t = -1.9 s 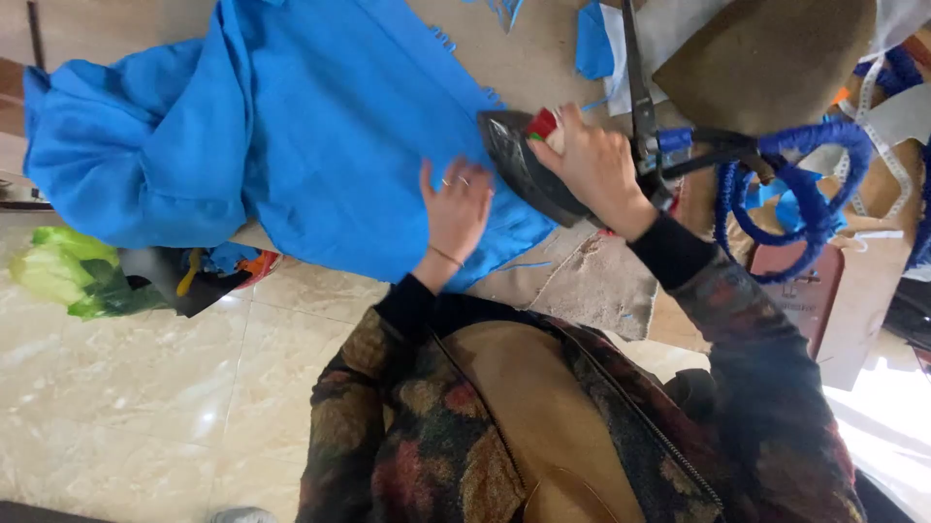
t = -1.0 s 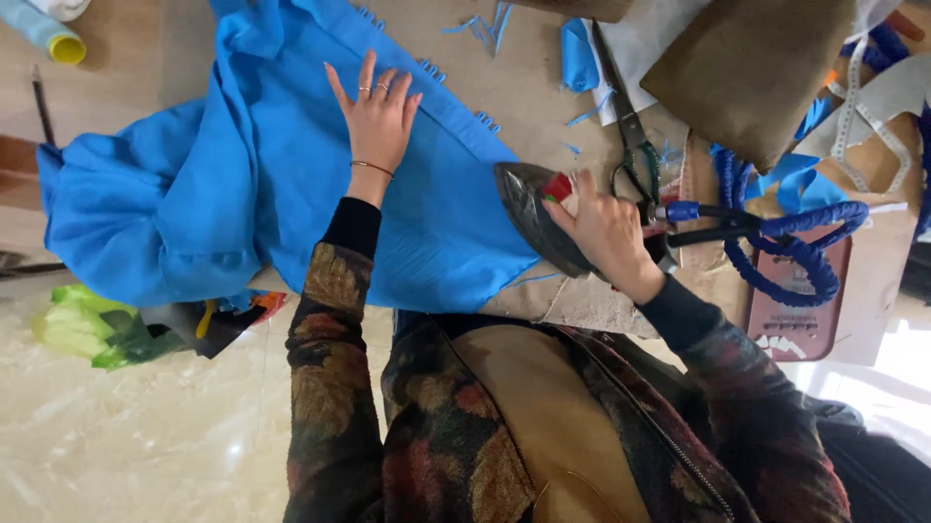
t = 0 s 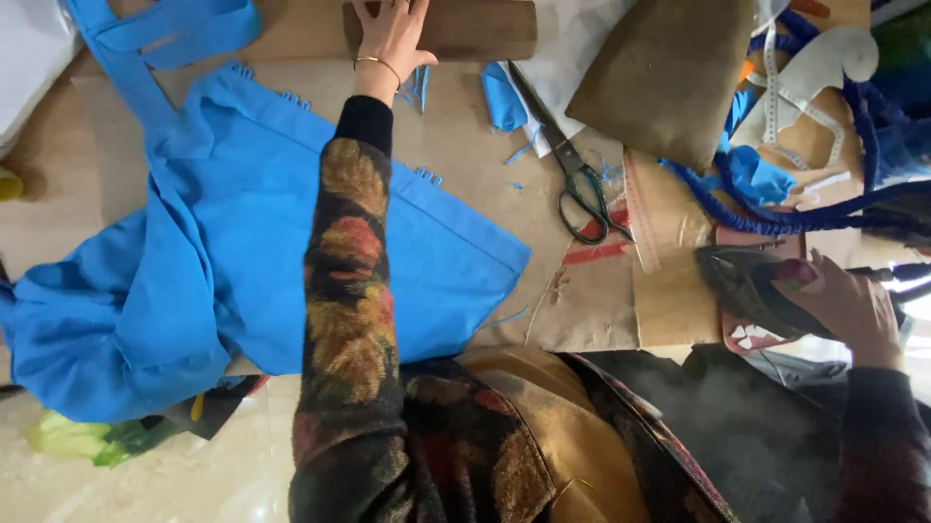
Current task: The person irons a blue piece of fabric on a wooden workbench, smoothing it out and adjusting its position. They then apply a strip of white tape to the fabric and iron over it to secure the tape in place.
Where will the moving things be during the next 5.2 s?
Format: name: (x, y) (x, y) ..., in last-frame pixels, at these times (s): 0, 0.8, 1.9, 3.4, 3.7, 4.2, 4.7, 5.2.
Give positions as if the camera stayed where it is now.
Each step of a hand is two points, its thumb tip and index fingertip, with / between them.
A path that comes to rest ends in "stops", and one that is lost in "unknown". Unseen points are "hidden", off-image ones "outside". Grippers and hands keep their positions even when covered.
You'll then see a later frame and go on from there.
blue fabric garment: (269, 247) (269, 247) (269, 247) (324, 258) (313, 276) (318, 266) (309, 269) (300, 275)
wooden pressing block: (441, 30) (421, 186) (467, 92) stops
large black scissors: (569, 160) (566, 147) (580, 123) stops
left hand: (433, 49)/outside (408, 209)/(428, 158) (462, 119)/(474, 58) (319, 317)/(305, 309) (199, 273)/(212, 285) (392, 217)/(387, 194) (368, 225)/(375, 218) (367, 260)/(354, 240)
right hand: (776, 290)/(812, 258) (559, 201)/(580, 165) (531, 229)/(531, 214) (433, 189)/(438, 164) (471, 197)/(473, 186) (486, 226)/(484, 218) (490, 220)/(489, 210) (480, 229)/(477, 219)

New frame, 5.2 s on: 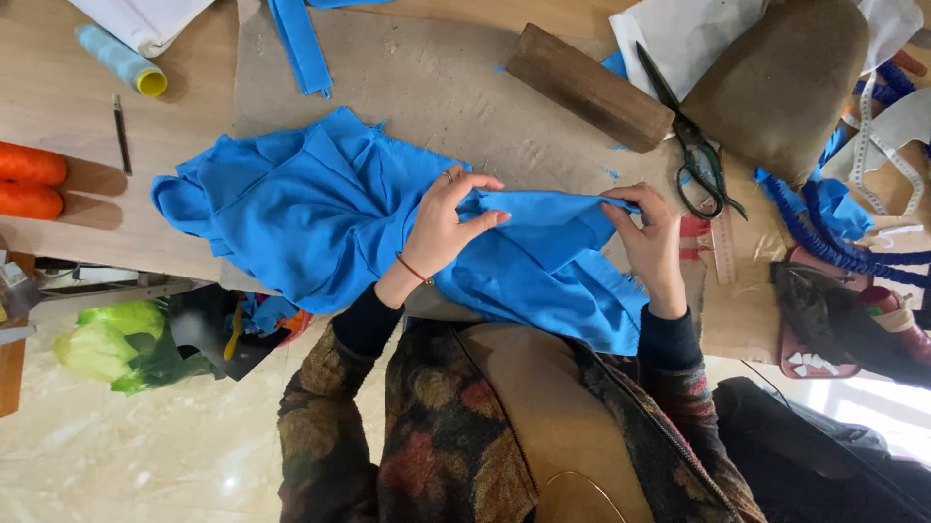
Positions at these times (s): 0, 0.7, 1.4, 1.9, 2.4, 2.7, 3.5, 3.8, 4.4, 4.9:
steam iron with blue hose: (855, 317) (855, 317) (855, 317) (855, 317) (855, 317) (855, 317) (812, 310) (670, 253) (601, 198) (573, 178)
left hand: (505, 207)/(500, 186) (484, 214)/(488, 215) (487, 154)/(478, 149) (489, 142)/(484, 137) (524, 220)/(525, 171) (524, 228)/(536, 175) (524, 227)/(533, 176) (523, 227)/(533, 175) (500, 216)/(504, 171) (496, 208)/(492, 167)
right hand: (605, 202)/(606, 192) (601, 226)/(604, 215) (569, 190)/(590, 169) (571, 191)/(566, 163) (562, 223)/(555, 183) (580, 242)/(579, 196) (812, 296)/(853, 289) (670, 230)/(694, 219) (584, 191)/(620, 177) (559, 170)/(591, 156)

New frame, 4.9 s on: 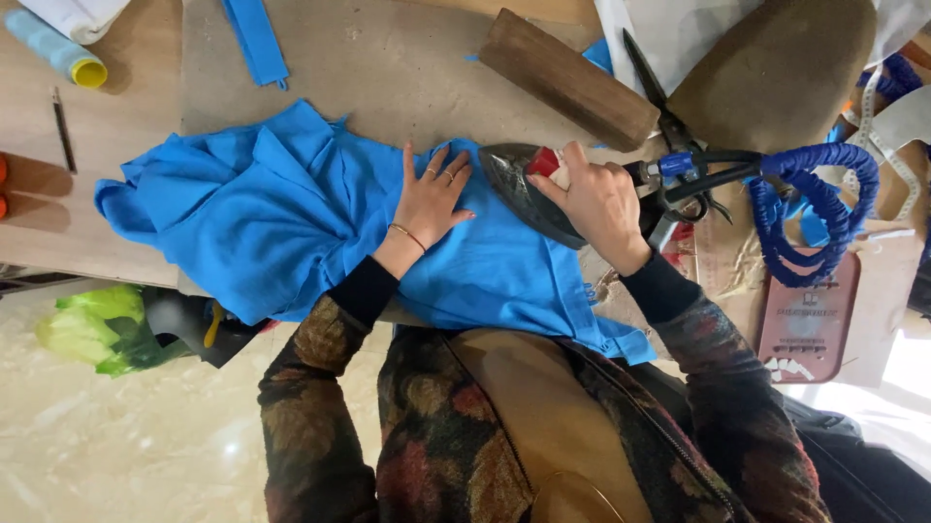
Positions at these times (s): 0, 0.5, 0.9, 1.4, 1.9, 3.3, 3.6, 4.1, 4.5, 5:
steam iron with blue hose: (548, 192) (532, 182) (531, 180) (522, 176) (512, 170) (546, 192) (544, 190) (539, 189) (540, 190) (564, 218)
left hand: (473, 211)/(469, 168) (409, 205)/(388, 188) (400, 139)/(392, 146) (394, 130)/(390, 138) (432, 180)/(421, 166) (502, 295)/(499, 298) (505, 293)/(502, 296) (515, 293)/(509, 299) (512, 296)/(508, 298) (519, 299)/(516, 301)
right hand: (535, 180)/(570, 164) (521, 171)/(551, 157) (518, 173)/(551, 158) (506, 164)/(540, 149) (505, 155)/(532, 140) (537, 176)/(569, 162) (534, 175)/(567, 156) (531, 175)/(564, 155) (533, 177)/(563, 158) (555, 215)/(588, 194)

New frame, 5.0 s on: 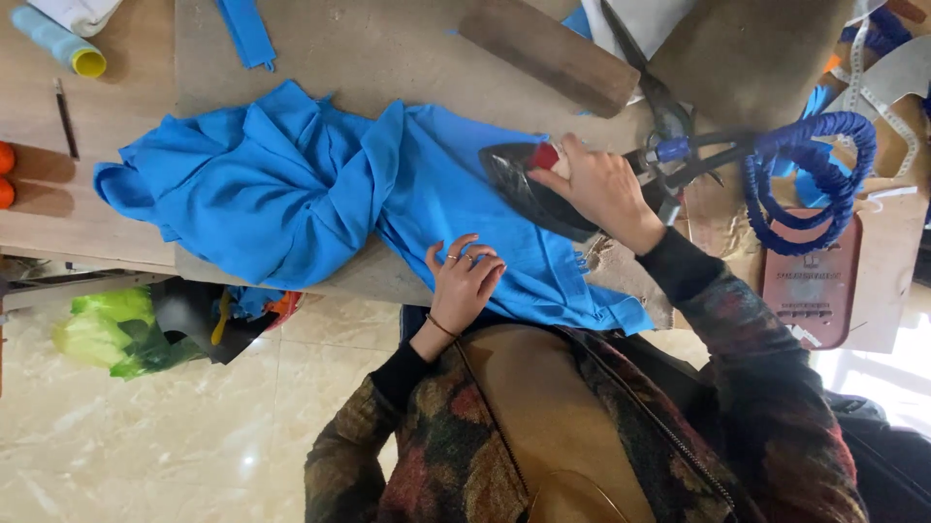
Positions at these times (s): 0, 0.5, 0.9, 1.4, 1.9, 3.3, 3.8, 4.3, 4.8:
steam iron with blue hose: (548, 186) (676, 281) (819, 301) (834, 292) (824, 290) stops
blue fabric garment: (359, 203) (359, 203) (359, 203) (359, 203) (356, 200) (207, 100) (390, 96) (358, 92) (356, 82)
left hand: (503, 263)/(501, 267) (525, 265)/(518, 267) (540, 268)/(534, 270) (502, 179)/(502, 165) (479, 138)/(467, 124) (180, 54)/(171, 42) (316, 216)/(286, 209) outside/(17, 42) (426, 229)/(435, 219)
right hand: (533, 173)/(566, 154) (685, 263)/(702, 248) (853, 266)/(854, 268) (898, 260)/(909, 248) (634, 280)/(634, 264) outside (575, 180)/(582, 160) (603, 146)/(592, 138) (619, 115)/(616, 99)

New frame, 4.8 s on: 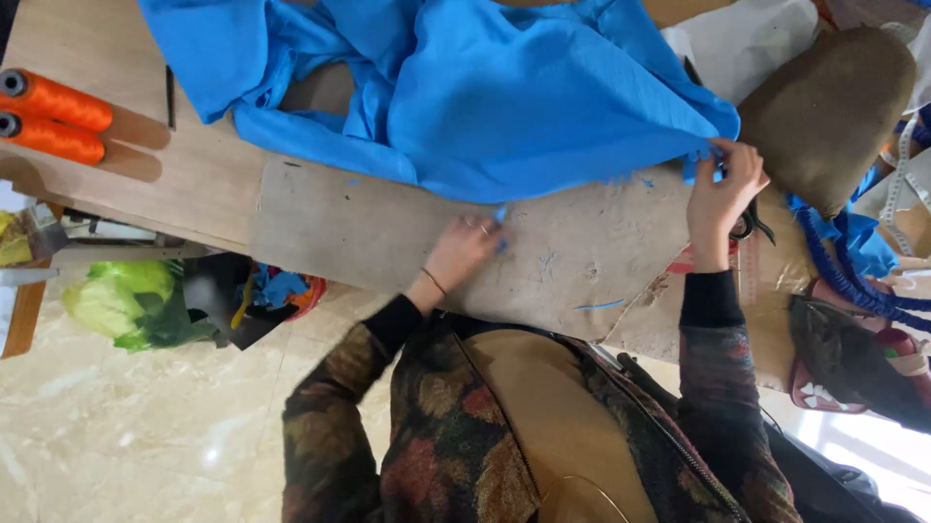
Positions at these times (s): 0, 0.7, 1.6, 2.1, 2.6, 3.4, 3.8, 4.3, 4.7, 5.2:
blue fabric garment: (473, 94) (475, 100) (492, 138) (494, 121) (493, 134) (491, 149) (503, 152) (494, 158) stops
tapered blue fabric scrap: (500, 225) (183, 134) stops
left hand: (493, 241)/(503, 232) (461, 187)/(446, 201) (421, 222)/(411, 229) (401, 187)/(404, 187) (368, 198)/(370, 215) (382, 235)/(377, 244) (447, 244)/(441, 212) (368, 265)/(355, 244) (429, 285)/(418, 265) (425, 292)/(415, 268)
right hand: (705, 160)/(708, 146) (716, 166)/(716, 174) (694, 205)/(726, 195) (697, 197)/(702, 203) (676, 219)/(675, 217) (688, 235)/(702, 237) (583, 232)/(584, 200) (657, 221)/(687, 190) (464, 266)/(447, 247) (441, 230)/(424, 208)

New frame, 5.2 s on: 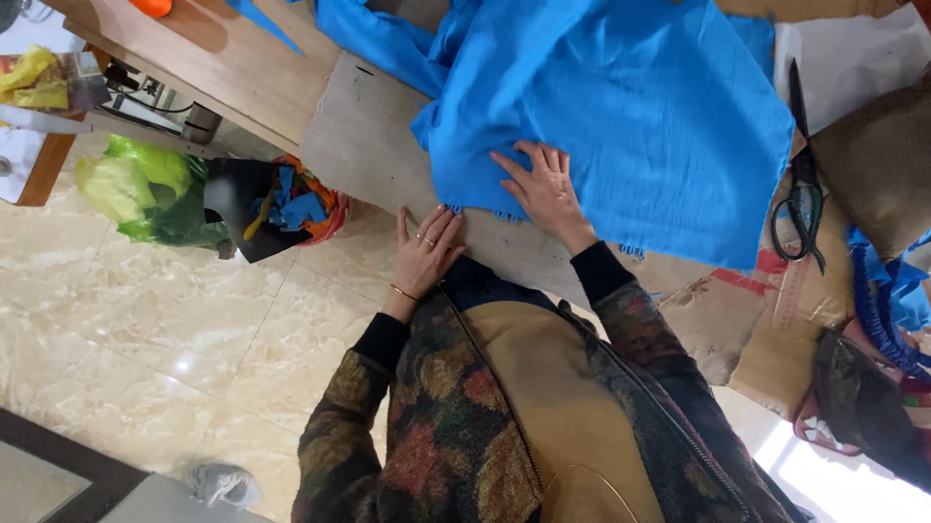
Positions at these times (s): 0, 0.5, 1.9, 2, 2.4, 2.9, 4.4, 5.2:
steam iron with blue hose: (876, 404) (876, 404) (873, 400) (847, 386) (684, 267) (579, 239) (515, 220) (517, 220)
left hand: (466, 243)/(464, 215) (466, 243)/(459, 205) (530, 262)/(513, 219) (518, 249)/(497, 207) (490, 232)/(468, 187) (441, 215)/(435, 191) (375, 183)/(378, 177) (371, 184)/(374, 179)
right hand: (502, 181)/(491, 154) (537, 206)/(538, 158) (877, 398)/(902, 412) (864, 384)/(886, 386) (685, 273)/(722, 265) (569, 245)/(606, 231) (500, 217)/(539, 203) (502, 219)/(538, 205)

